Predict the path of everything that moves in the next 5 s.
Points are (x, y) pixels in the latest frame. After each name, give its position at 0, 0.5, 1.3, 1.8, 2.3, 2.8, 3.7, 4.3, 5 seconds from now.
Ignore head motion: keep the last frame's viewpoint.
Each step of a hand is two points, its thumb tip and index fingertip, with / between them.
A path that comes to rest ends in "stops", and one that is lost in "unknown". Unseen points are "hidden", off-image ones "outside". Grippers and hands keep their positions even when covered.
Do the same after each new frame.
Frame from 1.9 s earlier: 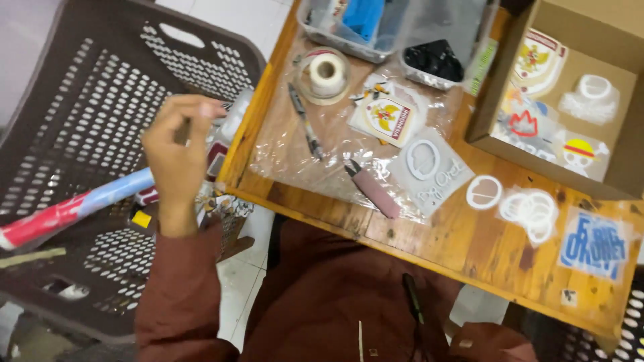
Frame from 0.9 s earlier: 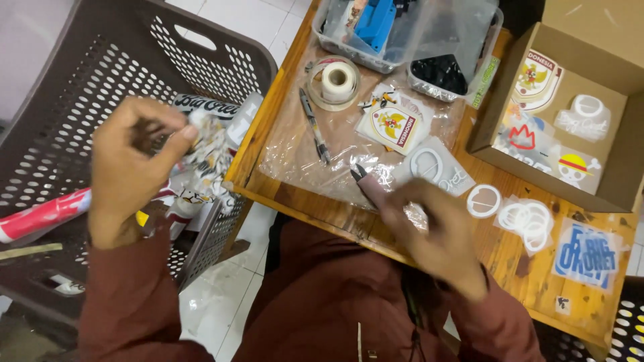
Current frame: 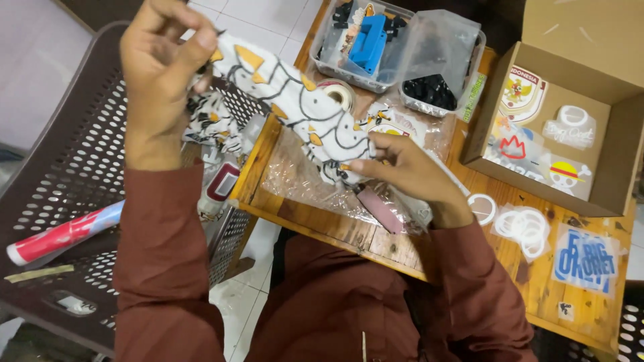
duck-patterned sticker strip: (297, 106) (334, 142) (368, 150) (365, 150) (338, 140) (339, 140) (334, 136) (341, 136) (335, 141)
pink thread snips: (380, 208) (380, 208) (380, 208) (380, 208) (380, 208) (380, 208) (369, 202) (492, 143) (483, 144)
left hand: (215, 32)/(196, 28) (261, 123)/(264, 97) (426, 127)/(424, 113) (426, 117)/(434, 121) (437, 125)/(445, 94) (441, 134)/(447, 91) (429, 129)/(441, 77) (436, 146)/(451, 89) (435, 127)/(434, 84)
right hand: (352, 169)/(352, 164) (405, 155)/(405, 161) (442, 155)/(451, 145) (441, 156)/(443, 148) (440, 155)/(444, 148) (428, 159)/(435, 156) (373, 223)/(385, 209) (452, 148)/(455, 142) (439, 144)/(451, 141)

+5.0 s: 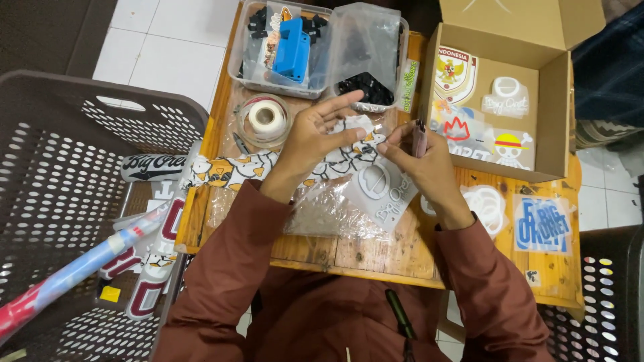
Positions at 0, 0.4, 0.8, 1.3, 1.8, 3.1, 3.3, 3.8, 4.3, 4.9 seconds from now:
duck-patterned sticker strip: (270, 165) (302, 164) (275, 162) stops
pink thread snips: (419, 139) (425, 137) (426, 139) (418, 142) (422, 138) (406, 139) stops
left hand: (365, 133)/(356, 88) (353, 113)/(343, 84) (374, 152)/(370, 104) (373, 141)/(371, 136) (368, 132)/(365, 142) (341, 96)/(345, 100) (337, 93)/(345, 101) (334, 98)/(343, 106) stops
right hand: (377, 146)/(388, 140) (383, 143)/(389, 136) (384, 141)/(388, 133) (378, 146)/(385, 138) (390, 138)/(391, 136) (379, 146)/(388, 147) stops

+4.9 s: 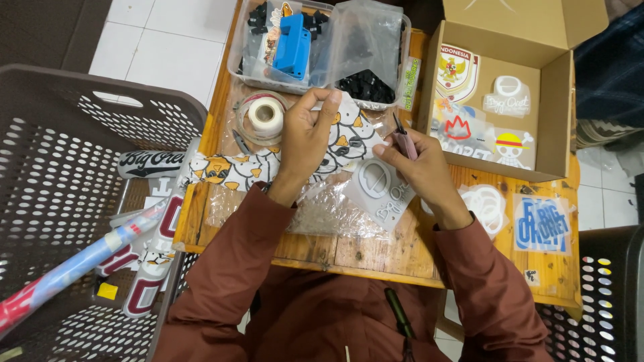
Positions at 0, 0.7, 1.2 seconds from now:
left hand: (334, 96)/(344, 102) (366, 129)/(360, 94) (372, 146)/(375, 126)

